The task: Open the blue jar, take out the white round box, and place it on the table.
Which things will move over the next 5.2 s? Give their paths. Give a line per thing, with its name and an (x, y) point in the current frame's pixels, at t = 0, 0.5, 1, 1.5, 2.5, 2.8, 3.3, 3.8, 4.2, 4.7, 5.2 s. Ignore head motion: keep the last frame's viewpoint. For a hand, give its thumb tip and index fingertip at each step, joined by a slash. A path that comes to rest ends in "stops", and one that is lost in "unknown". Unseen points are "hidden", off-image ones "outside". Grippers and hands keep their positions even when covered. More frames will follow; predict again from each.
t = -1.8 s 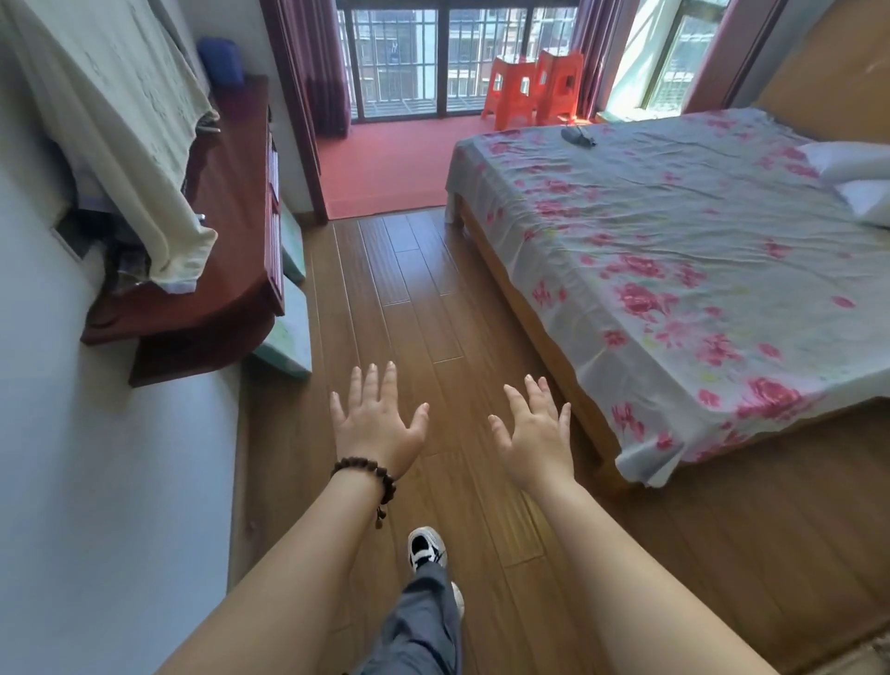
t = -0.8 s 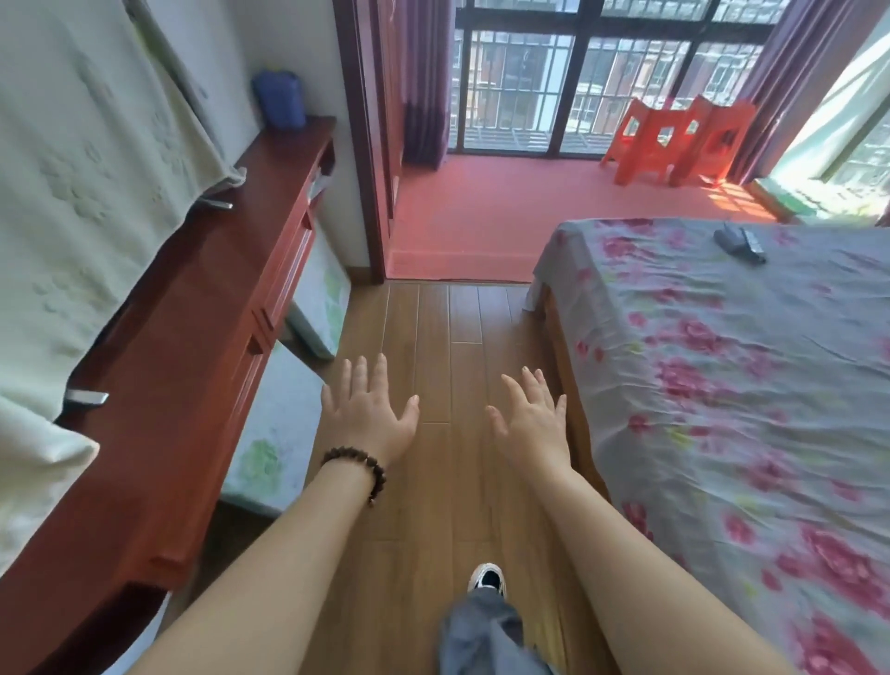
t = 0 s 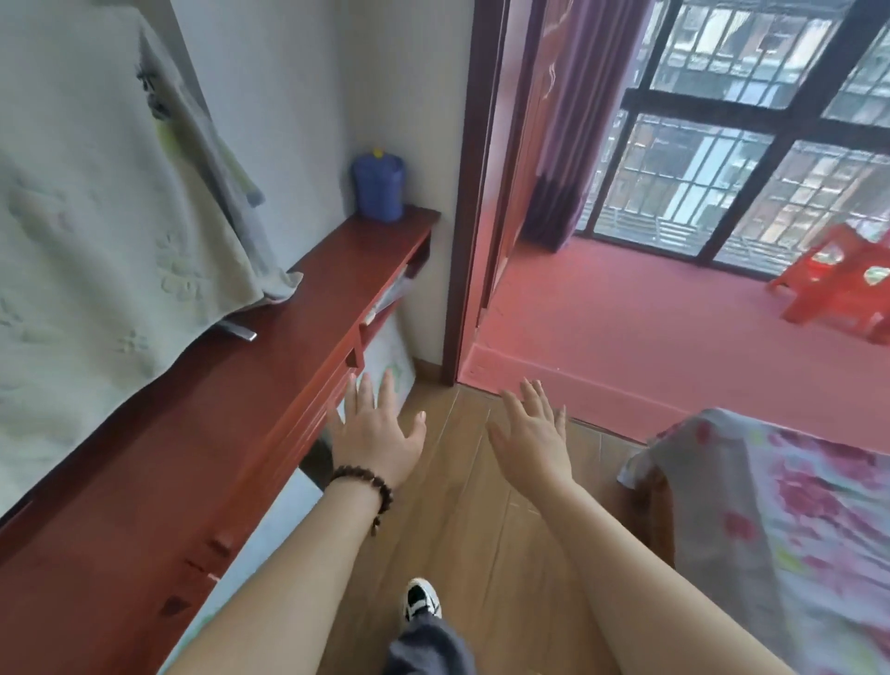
blue jar lid with yellow knob: (378, 160) (378, 160) (378, 160) (378, 160) (356, 188) (361, 232) stops
white round box: hidden hidden hidden hidden (387, 174) (387, 174) (387, 174) (390, 174) (393, 173) (363, 148) (330, 247)
left hand: (418, 407)/(384, 366) (391, 239)/(361, 216) (388, 181)/(359, 170) (383, 162)/(362, 155) (354, 188)/(344, 188) (360, 230)/(349, 232) (384, 148)/(376, 144) (391, 180)/(386, 187) (387, 177)/(384, 173) (352, 156)/(342, 149) (316, 261)/(312, 267)
right hand: (496, 418)/(504, 384) (445, 238)/(450, 222) (418, 181)/(423, 167) (393, 172)/(403, 156) (390, 177)/(399, 161) stops

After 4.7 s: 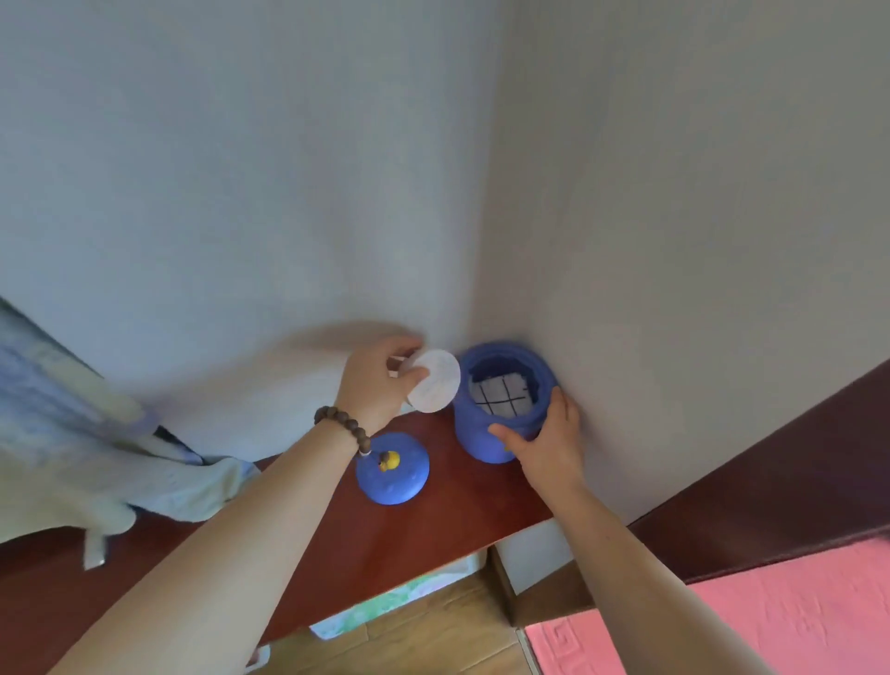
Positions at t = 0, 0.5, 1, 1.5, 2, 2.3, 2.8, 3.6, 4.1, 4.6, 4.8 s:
blue jar lid with yellow knob: (392, 468) (392, 468) (392, 468) (400, 466) (504, 369) (511, 381) (507, 375) stops
white round box: (431, 380) (270, 508) (270, 511) (269, 502) (269, 502) (269, 502) (269, 502) (274, 519) (77, 620) outside outside
left hand: (422, 370)/(421, 345) (257, 501)/(258, 497) (289, 484)/(274, 466) (386, 463)/(386, 464) (494, 358)/(493, 348) (507, 370)/(496, 376) (443, 402)/(429, 373) (303, 522)/(266, 497) (137, 615)/(73, 587) outside (26, 633)/(10, 570)
right hand: (491, 426)/(552, 384) (491, 427)/(546, 387) (493, 428)/(545, 387) (492, 426)/(548, 385) (490, 426)/(545, 383) (492, 424)/(549, 383) (489, 425)/(551, 385) (381, 523)/(409, 465) (231, 584)/(264, 516) outside/(91, 607) outside/(78, 617)

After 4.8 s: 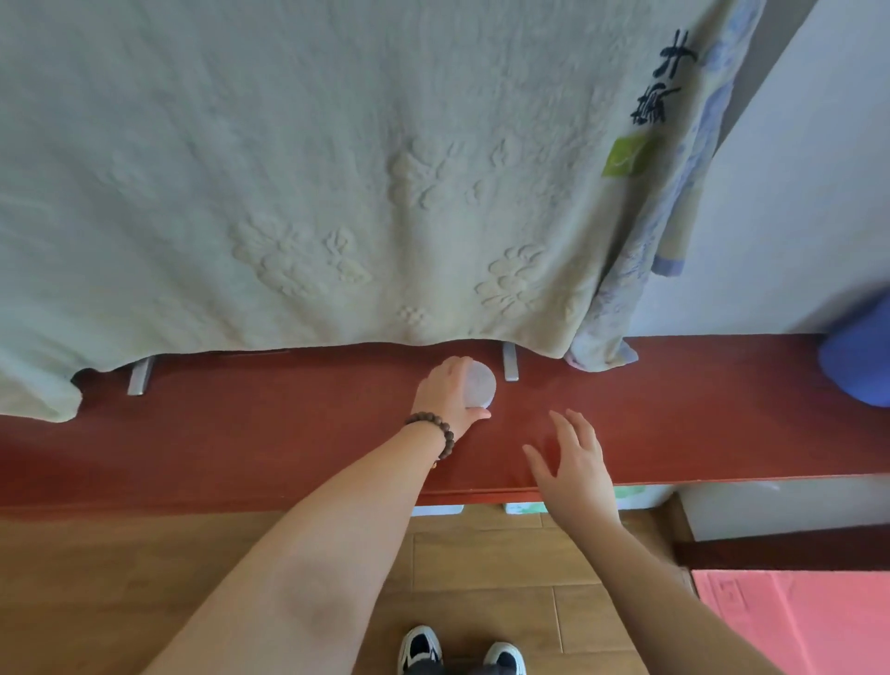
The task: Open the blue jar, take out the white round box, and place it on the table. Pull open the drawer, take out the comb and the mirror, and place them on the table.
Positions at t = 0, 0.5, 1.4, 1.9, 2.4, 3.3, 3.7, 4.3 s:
white round box: (474, 384) (492, 394) stops
red-fronted wooden drawer: (466, 497) (466, 497) (466, 497) (442, 507) (456, 551) (452, 605) stops
white comb: hidden hidden hidden hidden (391, 555) (391, 555) (391, 555) (406, 585)
yellow hand mirror: hidden hidden hidden hidden (470, 515) (470, 515) (470, 515) (477, 538)
left hand: (490, 409)/(470, 361) (506, 421)/(479, 362) (339, 494)/(375, 508) (312, 500)/(370, 504) (303, 616)/(372, 598) outside (374, 648)/(373, 638) (403, 605)/(375, 569)
right hand: (528, 443)/(553, 408) (539, 450)/(562, 413) (530, 498)/(511, 513) (557, 489)/(504, 492) (565, 591)/(526, 589) outside (476, 658)/(473, 666) (445, 603)/(491, 587)

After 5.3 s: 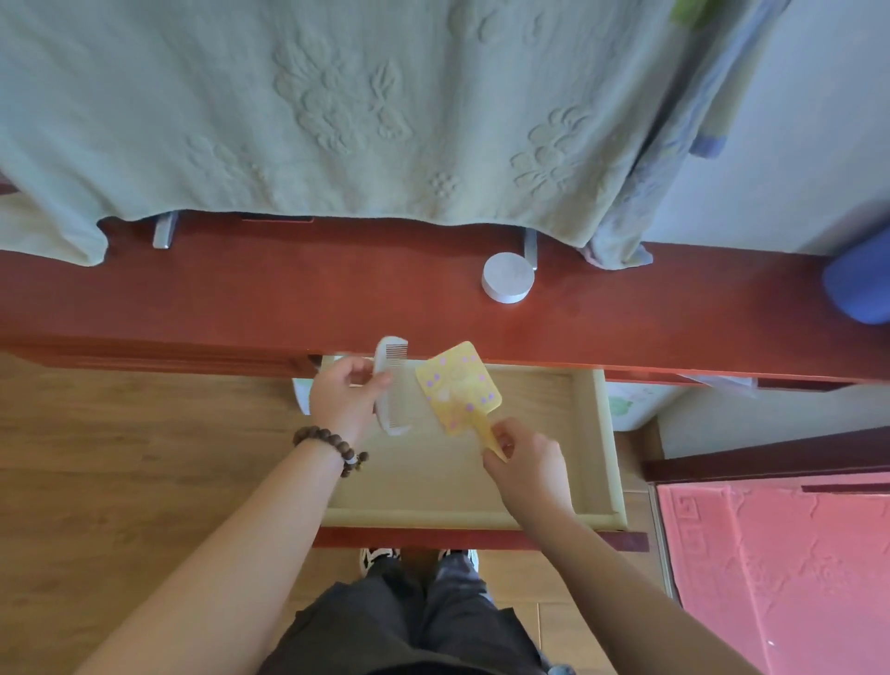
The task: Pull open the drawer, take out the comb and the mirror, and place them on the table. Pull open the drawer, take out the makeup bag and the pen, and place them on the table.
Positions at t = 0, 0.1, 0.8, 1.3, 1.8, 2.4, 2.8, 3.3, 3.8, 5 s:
red-fronted wooden drawer: (459, 457) (459, 457) (459, 457) (459, 457) (459, 457) (464, 420) (464, 399) (465, 381) (464, 374) (459, 372)
white comb: (391, 384) (387, 351) (394, 309) stops
yellow hand mirror: (460, 388) (453, 348) (446, 279) stops
left hand: (387, 374)/(381, 371) (383, 341)/(372, 338) (397, 301)/(385, 290) (406, 410)/(383, 371) (404, 608)/(379, 530) (403, 517)/(388, 450) (429, 447)/(350, 414) (446, 375)/(358, 375) (436, 369)/(359, 359) (56, 406)/(43, 377)
right hand: (491, 450)/(488, 437) (479, 411)/(479, 399) (475, 316)/(471, 307) (482, 400)/(502, 357) (475, 596)/(512, 533) (480, 517)/(501, 453) (478, 441)/(553, 416) (472, 378)/(554, 381) (480, 368)/(552, 368) (167, 421)/(210, 396)

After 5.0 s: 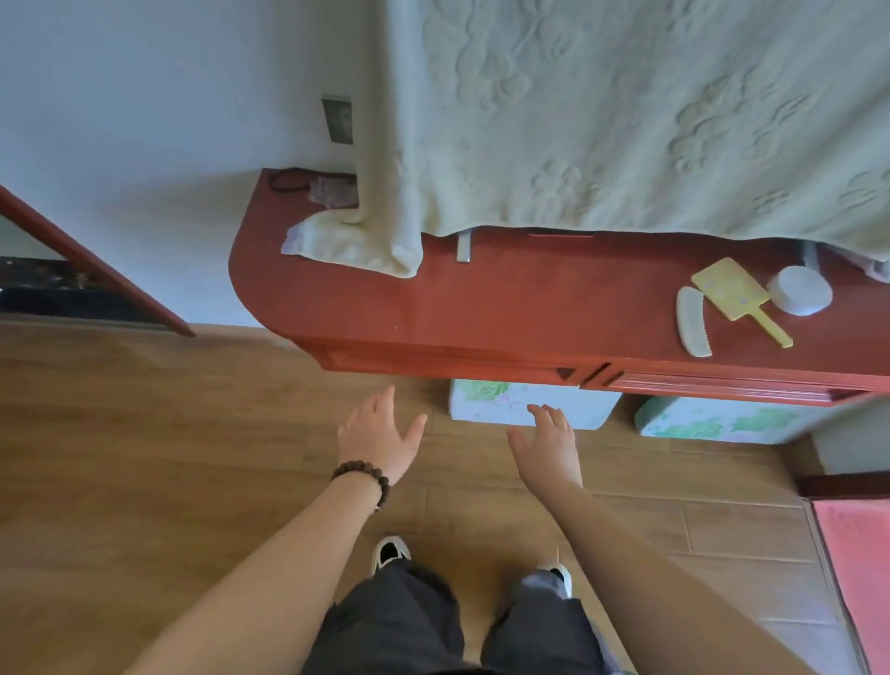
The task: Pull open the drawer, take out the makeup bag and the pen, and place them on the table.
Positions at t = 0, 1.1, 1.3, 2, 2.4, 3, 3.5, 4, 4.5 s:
red-fronted wooden drawer: (445, 365) (457, 377) (454, 390) (448, 435) (450, 445) stops
beige makeup bag: hidden hidden (494, 441) (494, 441) (494, 441) (494, 446) (496, 442) (530, 354) (588, 302)
thin pale makeup pencil: hidden hidden (400, 425) (400, 425) (400, 425) (400, 425) (400, 425) (400, 425) (394, 442)
left hand: (422, 408)/(388, 380) (350, 381)/(396, 391) (349, 416)/(392, 422) (332, 507)/(380, 506) (405, 560)/(417, 560) (453, 427)/(469, 450) (473, 440)/(468, 433) (508, 336)/(521, 321) (570, 288)/(576, 272)
right hand: (512, 424)/(531, 401) (562, 385)/(514, 396) (564, 420)/(514, 427) (576, 515)/(518, 510) (532, 533)/(509, 536) (514, 417)/(507, 417) (517, 420)/(509, 414) (563, 357)/(561, 347) (627, 310)/(609, 292)

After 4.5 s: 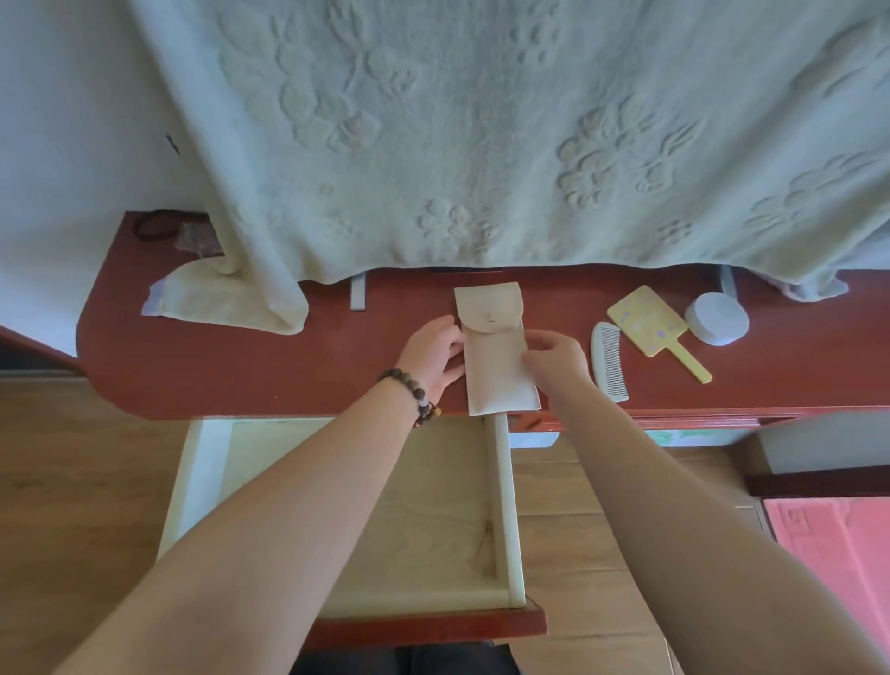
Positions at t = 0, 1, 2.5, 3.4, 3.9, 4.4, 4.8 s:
red-fronted wooden drawer: (364, 529) (364, 529) (364, 529) (364, 529) (364, 529) (343, 534) (347, 522)
dark brown pen: (319, 500) (319, 500) (415, 354) (423, 322) (423, 335) stops
thin pale makeup pencil: (278, 535) (270, 573) (365, 349) (385, 320) (385, 335) stops
left hand: (466, 341)/(472, 323) (267, 504)/(234, 500) (369, 345)/(361, 334) (394, 329)/(375, 324) (331, 472)/(318, 456) outside (269, 645)/(135, 658)
right hand: (535, 359)/(516, 338) (308, 499)/(330, 474) (404, 357)/(423, 344) (413, 334)/(435, 328) (403, 481)/(415, 464) outside/(506, 652) (390, 639)/(513, 640)

